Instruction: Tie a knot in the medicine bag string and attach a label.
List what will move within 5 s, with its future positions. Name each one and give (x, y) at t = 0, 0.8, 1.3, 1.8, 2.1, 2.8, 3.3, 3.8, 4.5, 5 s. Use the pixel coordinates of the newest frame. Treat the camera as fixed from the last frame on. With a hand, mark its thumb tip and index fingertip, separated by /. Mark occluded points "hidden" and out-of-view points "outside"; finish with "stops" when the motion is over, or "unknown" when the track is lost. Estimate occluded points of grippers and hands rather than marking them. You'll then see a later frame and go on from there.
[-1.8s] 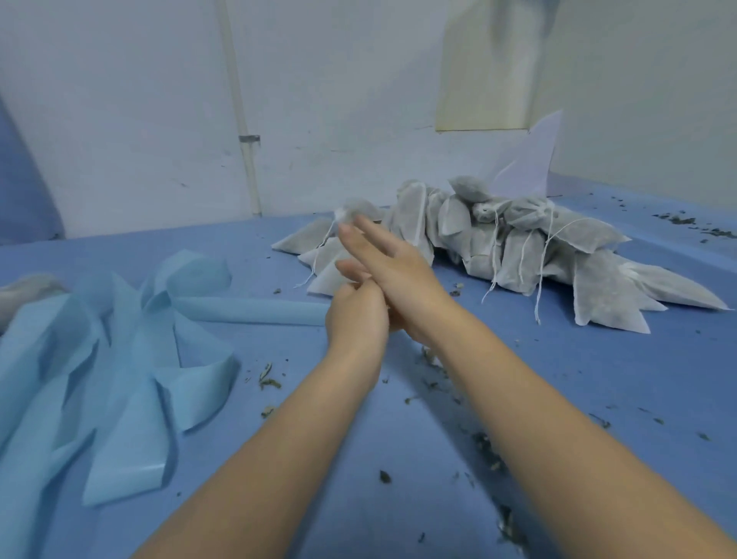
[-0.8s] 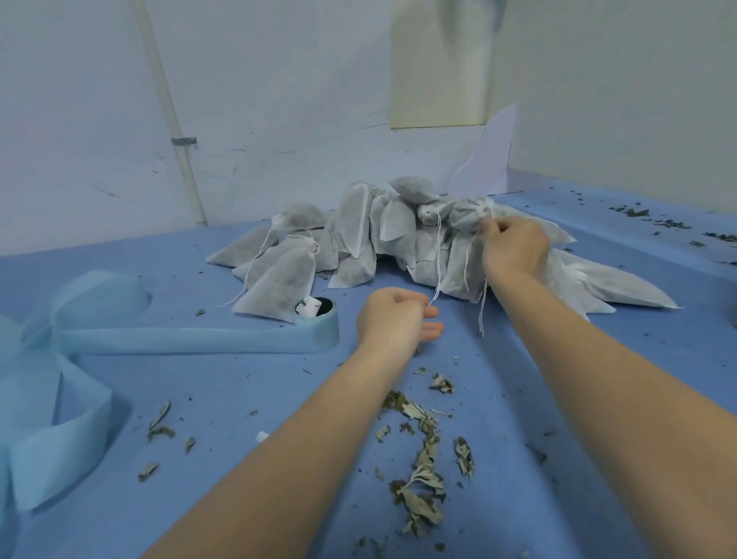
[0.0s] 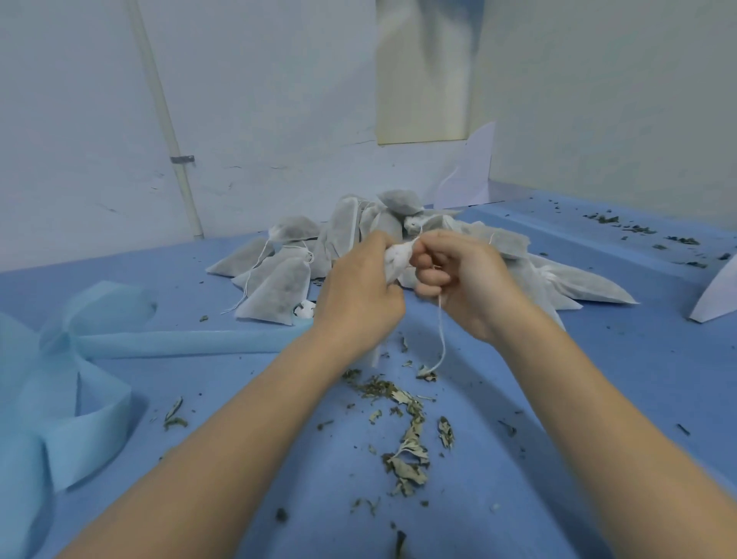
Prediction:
white mesh medicine bag: (395, 265) (293, 387) (292, 390) (276, 397) (278, 391) (288, 411) (292, 420) (292, 415) (330, 404) (336, 365)
left hand: (386, 279)/(397, 248) (335, 275)/(337, 285) (320, 286)/(323, 294) (307, 289)/(318, 308) (317, 290)/(328, 298) (320, 302)/(327, 315) (315, 313)/(325, 304) (320, 297)/(328, 299) (303, 289)/(315, 297) (319, 279)/(323, 289)
right hand: (416, 247)/(421, 256) (377, 291)/(373, 295) (338, 312)/(310, 270) (314, 304)/(326, 298) (320, 300)/(319, 313) (335, 308)/(326, 312) (334, 310)/(328, 313) (333, 301)/(331, 303) (317, 294)/(323, 303) (355, 270)/(354, 270)

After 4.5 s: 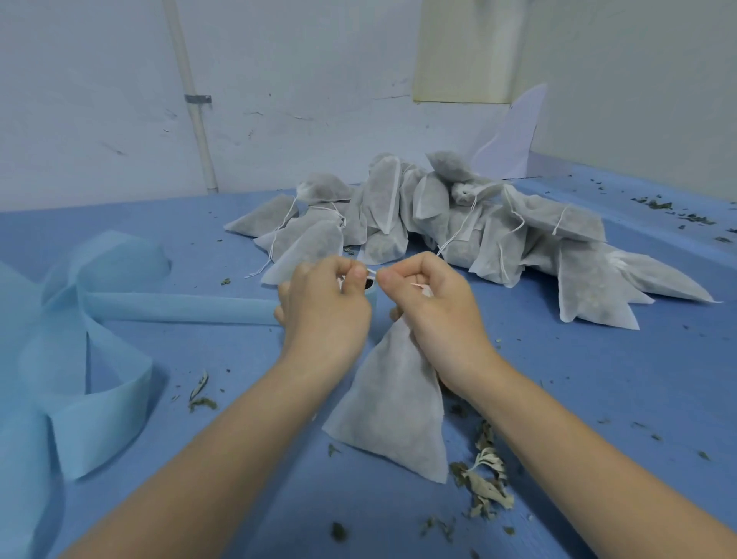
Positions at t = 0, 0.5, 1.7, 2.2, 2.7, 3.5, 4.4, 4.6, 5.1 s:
white mesh medicine bag: (394, 401) (400, 355) (367, 298) (294, 253) (309, 248) (330, 267) (326, 265) (332, 266) (355, 278)
label roll with blue backing strip: hidden hidden hidden (346, 298) (363, 299) (366, 305) (358, 290) stops
left hand: (352, 258)/(366, 268) (377, 248)/(381, 261) (368, 278)/(370, 272) (285, 241)/(278, 246) (301, 235)/(295, 235) (314, 247)/(300, 258) (318, 244)/(300, 252) (347, 252)/(327, 266) (380, 269)/(374, 259)
right hand: (373, 266)/(381, 277) (418, 240)/(419, 239) (392, 272)/(388, 259) (367, 305)/(361, 266) (346, 315)/(360, 282) (353, 314)/(367, 288) (349, 330)/(372, 313) (350, 299)/(370, 289) (370, 270)/(391, 235)

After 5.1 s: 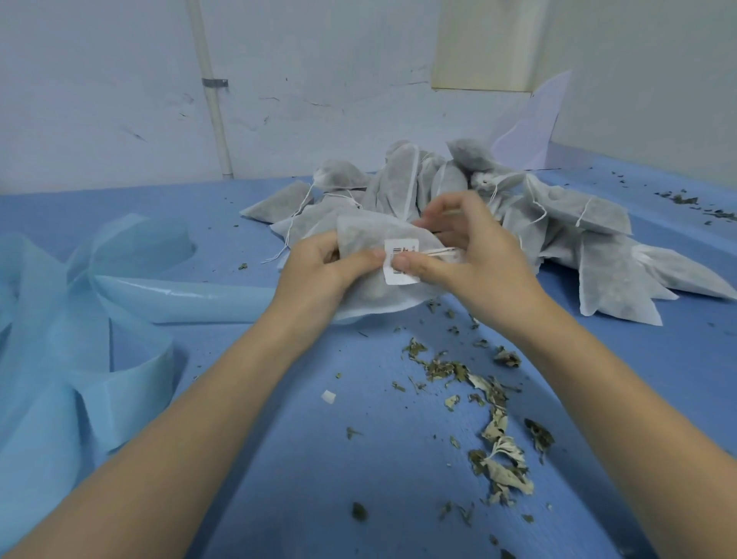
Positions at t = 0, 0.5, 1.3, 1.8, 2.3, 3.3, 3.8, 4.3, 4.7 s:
white mesh medicine bag: (380, 263) (389, 261) outside hidden hidden hidden hidden hidden hidden
white mesh medicine bag: (614, 280) (614, 280) (614, 280) (614, 280) (614, 280) (452, 308) (392, 311) (470, 303) (420, 319)
left hand: (402, 255)/(395, 246) (410, 278)/(403, 252) (257, 237)/(295, 231) (405, 253)/(421, 259) (549, 276)/(545, 281) (422, 254)/(434, 266) (519, 297)/(500, 257) (513, 287)/(499, 287) (471, 261)/(465, 287)
right hand: (391, 257)/(414, 221) (404, 228)/(405, 229) (167, 145)/(201, 154) (384, 192)/(377, 201) (565, 229)/(561, 218) (508, 251)/(511, 299) (505, 240)/(490, 268) (489, 246)/(487, 256) (492, 260)/(498, 289)

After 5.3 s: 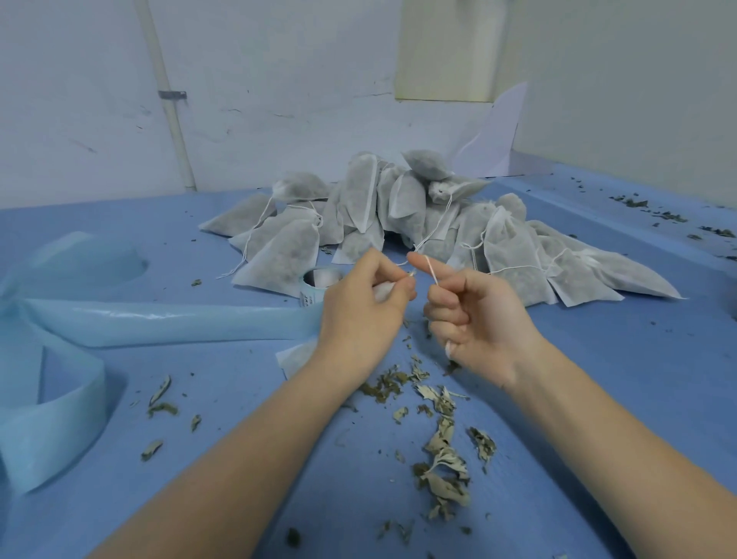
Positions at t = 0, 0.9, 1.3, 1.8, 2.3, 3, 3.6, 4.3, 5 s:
white mesh medicine bag: (302, 358) (300, 358) (301, 361) (302, 363) (298, 363) (297, 354) (425, 377) (424, 290) (401, 284)
left hand: (411, 276)/(409, 284) (389, 264)/(406, 276) (417, 278)/(430, 287) (403, 271)/(412, 288) (405, 275)/(407, 270) (410, 252)/(420, 265) (389, 238)/(389, 246) (417, 276)/(417, 276) (403, 258)/(394, 264)
right hand: (435, 294)/(407, 264) (405, 280)/(411, 292) (421, 273)/(416, 296) (416, 286)/(408, 291) (423, 280)/(414, 283) (416, 256)/(405, 266) (429, 246)/(425, 257) (460, 236)/(456, 239) (429, 262)/(427, 261)

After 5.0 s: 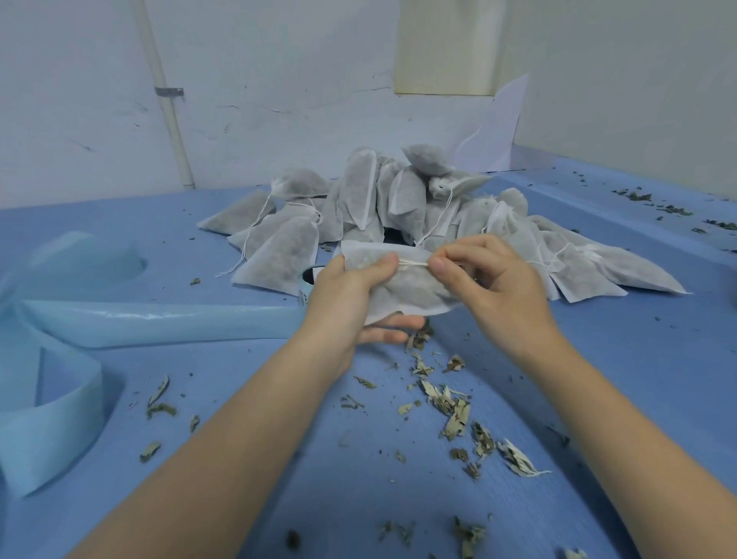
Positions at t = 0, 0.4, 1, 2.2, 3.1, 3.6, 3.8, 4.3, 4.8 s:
white mesh medicine bag: (401, 281) (397, 270) (347, 242) (319, 244) (322, 246) (321, 246) (323, 246) (323, 241) (352, 247)
label roll with blue backing strip: (310, 285) (310, 285) hidden (336, 297) (340, 295) (341, 294) (343, 294) (332, 287) (332, 287)
left hand: (402, 255)/(393, 262) (384, 237)/(392, 245) (320, 219)/(318, 223) (279, 216)/(263, 228) (280, 220)/(262, 228) (278, 219)/(261, 229) (278, 220)/(263, 229) (290, 212)/(278, 222) (351, 226)/(343, 219)
right hand: (429, 259)/(427, 258) (414, 239)/(415, 234) (416, 228)/(398, 221) (335, 311)/(348, 278) (340, 296)/(347, 282) (339, 296)/(346, 269) (342, 294)/(352, 283) (319, 321)/(333, 314) (363, 248)/(376, 240)

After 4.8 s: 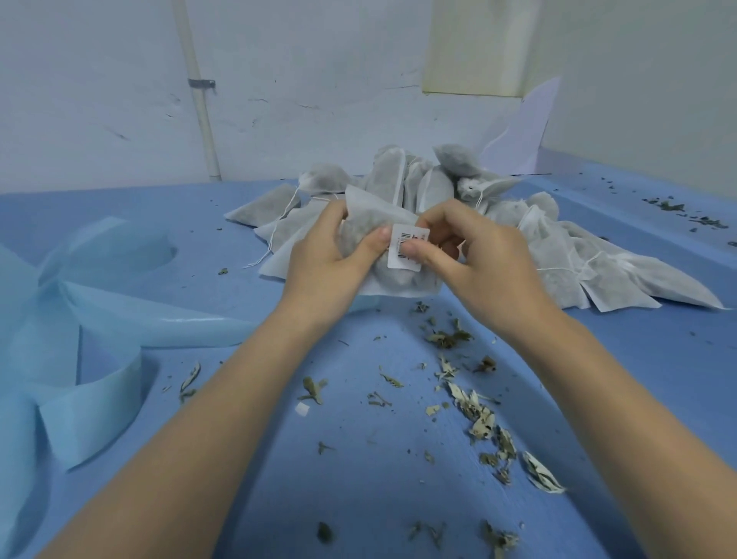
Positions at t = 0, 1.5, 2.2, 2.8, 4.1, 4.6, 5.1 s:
white mesh medicine bag: (386, 244) (365, 242) hidden hidden hidden hidden hidden
white mesh medicine bag: (553, 259) (553, 259) (553, 259) (543, 250) (420, 350) (391, 373) (382, 374)
left hand: (386, 224)/(378, 216) (352, 201)/(344, 222) (361, 236)/(381, 252) (524, 269)/(513, 255) (508, 275)/(475, 259) (462, 264)/(462, 280) (442, 257)/(451, 284)
right hand: (398, 245)/(412, 239) (387, 243)/(416, 225) (327, 164)/(298, 192) (542, 262)/(557, 245) (489, 244)/(482, 260) (458, 250)/(451, 287) (490, 256)/(511, 277)

